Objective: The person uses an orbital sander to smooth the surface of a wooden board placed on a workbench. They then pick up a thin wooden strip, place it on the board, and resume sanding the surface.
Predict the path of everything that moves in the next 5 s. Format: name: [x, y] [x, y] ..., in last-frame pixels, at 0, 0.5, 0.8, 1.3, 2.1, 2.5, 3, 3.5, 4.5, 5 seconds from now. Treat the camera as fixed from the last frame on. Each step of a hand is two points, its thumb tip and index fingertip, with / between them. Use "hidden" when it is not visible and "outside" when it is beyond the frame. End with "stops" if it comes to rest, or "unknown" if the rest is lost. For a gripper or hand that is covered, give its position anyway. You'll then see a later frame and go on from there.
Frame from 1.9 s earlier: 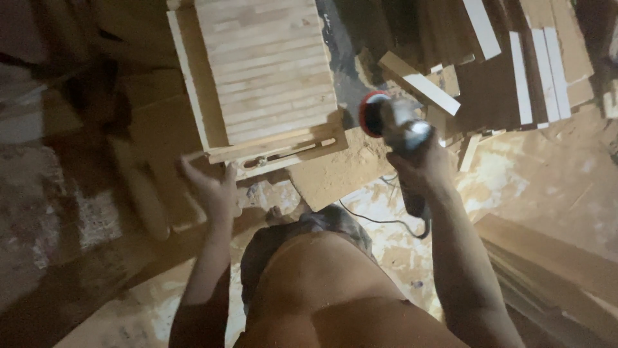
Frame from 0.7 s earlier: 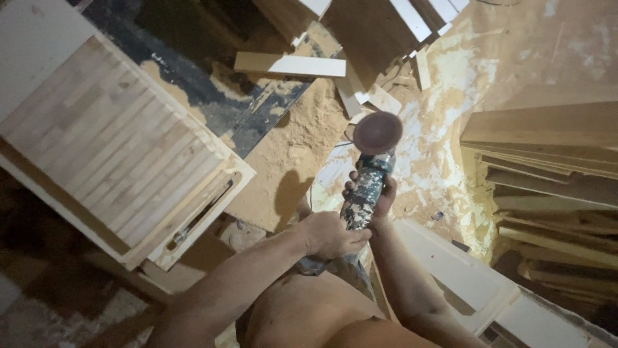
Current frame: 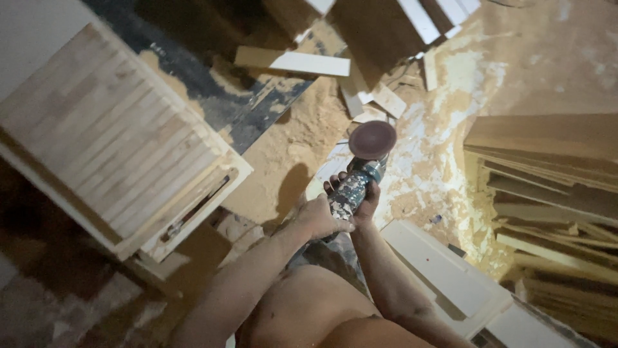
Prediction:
handheld sander with round disc: [355, 179] [301, 168] [294, 150] [287, 150] [200, 180] stops
thin wooden strip: [174, 211] [174, 211] [174, 211] [174, 211] [174, 211] [173, 217] [178, 208] [148, 215] [188, 66] [163, 84]
left hand: [356, 226]/[326, 200] [290, 200]/[280, 174] [283, 186]/[277, 164] [296, 192]/[274, 164] [150, 250]/[124, 241] [147, 252]/[133, 245] [146, 251]/[137, 253] [119, 258]/[107, 277] [162, 218]/[86, 202] [160, 229]/[73, 200]
right hand: [375, 177]/[345, 166] [293, 176]/[298, 174] [289, 159]/[300, 166] [291, 154]/[300, 162] [242, 178]/[247, 162] [204, 165]/[220, 142] [205, 166]/[229, 141] [206, 172]/[222, 135] [227, 99]/[218, 73] [173, 172]/[172, 100]

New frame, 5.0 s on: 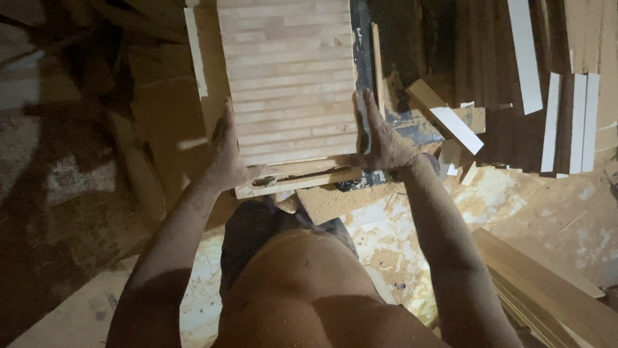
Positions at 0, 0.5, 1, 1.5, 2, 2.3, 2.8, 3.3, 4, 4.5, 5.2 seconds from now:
bundle of wooden slats: [295, 131] [296, 131] [301, 142] [298, 131] [294, 126] [290, 126] [290, 123] [285, 142] [285, 136] [291, 130] [291, 130]
left hand: [263, 169]/[228, 102] [264, 167]/[230, 102] [263, 181]/[229, 117] [265, 123]/[245, 113] [255, 116]/[238, 114] [251, 112]/[241, 120] [244, 103]/[234, 107] [256, 164]/[246, 119] [259, 171]/[245, 112] [229, 110]/[210, 64] [237, 112]/[223, 36]
right hand: [336, 142]/[370, 86] [338, 163]/[354, 86] [353, 168]/[357, 106] [355, 100]/[365, 107] [339, 135]/[324, 118] [341, 135]/[323, 118] [335, 130]/[321, 110] [330, 154]/[313, 114] [328, 158]/[310, 106] [366, 96]/[367, 36] [348, 98]/[339, 24]

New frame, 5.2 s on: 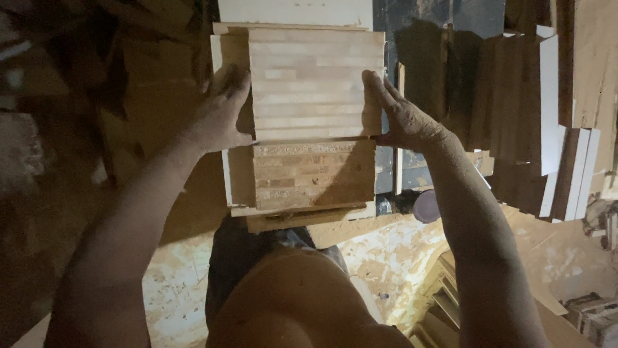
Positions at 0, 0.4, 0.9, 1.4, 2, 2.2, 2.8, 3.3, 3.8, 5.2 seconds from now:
small bundle of wooden slats: [316, 48] [316, 48] [316, 48] [316, 48] [316, 48] [316, 48] [316, 48] [314, 51] [313, 41] [304, 62]
left hand: [253, 146]/[248, 70] [248, 144]/[250, 69] [239, 151]/[232, 68] [243, 108]/[252, 122] [240, 72]/[238, 114] [240, 74]/[225, 114] [228, 58]/[224, 28] [245, 72]/[254, 19] [246, 69]/[248, 21] [271, 102]/[258, 39]
right hand: [369, 143]/[371, 73] [376, 141]/[371, 78] [384, 146]/[390, 70] [382, 105]/[366, 120] [371, 69]/[351, 92] [353, 77]/[361, 89] [370, 70]/[385, 11] [365, 70]/[373, 27] [372, 51]/[380, 12] [347, 5]/[362, 57]

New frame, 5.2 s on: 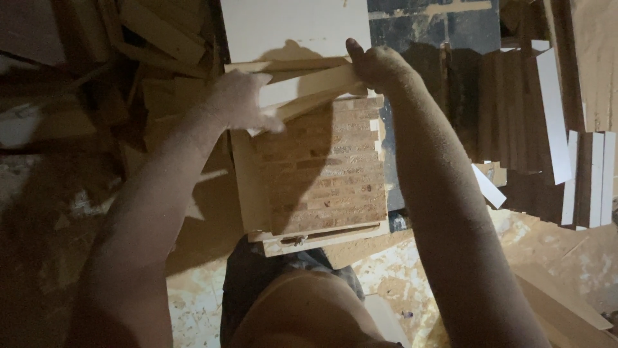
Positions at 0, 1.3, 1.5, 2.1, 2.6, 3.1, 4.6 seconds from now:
bundle of wooden slats: [325, 201] [325, 201] [325, 201] [323, 200] [326, 185] [326, 185] [325, 171]
bundle of wooden slats: [319, 140] [319, 140] [319, 140] [319, 140] [319, 140] [322, 126] [323, 124]
small bundle of wooden slats: [311, 92] [322, 78] [321, 81] [321, 88] [321, 88] [324, 76] [327, 83]
left hand: [283, 131]/[268, 75] [293, 103]/[279, 69] [300, 101]/[291, 48] [284, 233]/[262, 177] [251, 160]/[220, 133] [257, 79]/[254, 48] [266, 165]/[256, 153]
right hand: [348, 39]/[366, 83] [366, 46]/[396, 77] [405, 127]/[423, 141] [356, 224]/[384, 190] [362, 205]/[386, 182] [359, 209]/[406, 177] [365, 201]/[390, 180]

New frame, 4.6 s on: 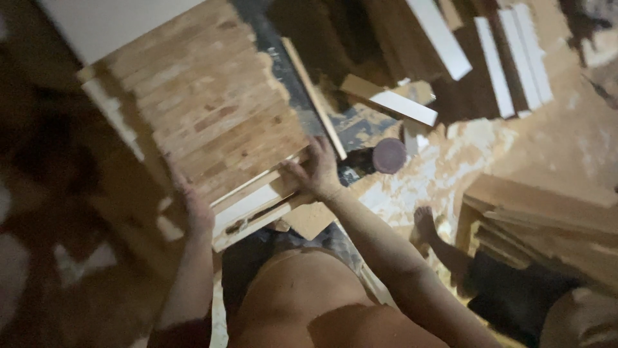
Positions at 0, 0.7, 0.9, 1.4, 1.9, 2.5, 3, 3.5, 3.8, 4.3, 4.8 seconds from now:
bundle of wooden slats: [241, 150] [236, 163] [235, 164] [237, 158] stops
bundle of wooden slats: [208, 92] [208, 92] [208, 92] [208, 92] [208, 92] [208, 102] [208, 102] [202, 99] [204, 103] [203, 105] [203, 108]
small bundle of wooden slats: [174, 43] [174, 43] [174, 43] [174, 43] [174, 43] [173, 49] [175, 47] [170, 43] [172, 49] [172, 54] [170, 66]
white-faced wooden slat: [389, 101] [389, 101] [389, 101] [376, 97] [291, 54] [254, 42] [255, 46] [261, 56] [263, 60] [263, 68] [265, 76]
left hand: [175, 166]/[164, 158] [166, 191]/[158, 158] [153, 192]/[153, 162] [135, 184]/[127, 142] [94, 129]/[93, 94] [113, 90]/[103, 64] [106, 90]/[103, 66] [115, 130]/[117, 92] [123, 128]/[118, 94] [125, 153]/[122, 116] [143, 169]/[140, 129]
right hand: [285, 165]/[303, 135] [284, 176]/[297, 152] [311, 161]/[319, 142] [379, 118]/[386, 106] [313, 87]/[301, 66] [266, 60]/[253, 42] [264, 59]/[253, 41] [273, 70]/[261, 49] [273, 73]/[261, 50] [270, 79]/[254, 58] [275, 89]/[261, 66]

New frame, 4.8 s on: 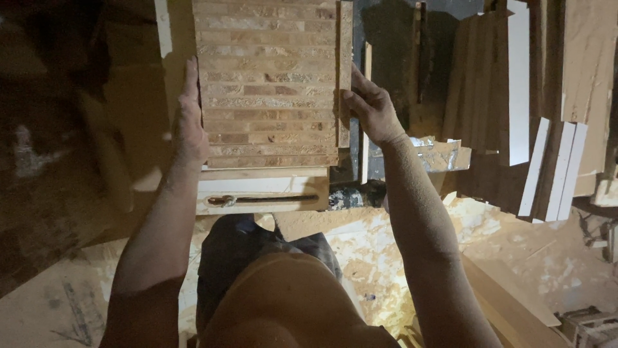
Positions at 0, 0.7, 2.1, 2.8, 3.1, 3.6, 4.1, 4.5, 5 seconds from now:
white-faced wooden slat: [345, 74] [350, 93] [356, 48] [347, 36] [348, 39] [349, 55] [351, 69] [342, 87] [347, 104]
left hand: [179, 104]/[191, 60] [262, 169]/[232, 113] [251, 164]/[243, 118] [251, 164]/[243, 119] [253, 163]/[244, 122] [261, 163]/[244, 122] [253, 165]/[245, 120] stops
right hand: [347, 91]/[342, 63] [351, 113]/[349, 83] [352, 57]/[358, 37] [341, 48]/[345, 31] [341, 51]/[345, 32] [350, 59]/[347, 60] [346, 91]/[351, 72] [338, 103]/[341, 83] [349, 120]/[350, 99]

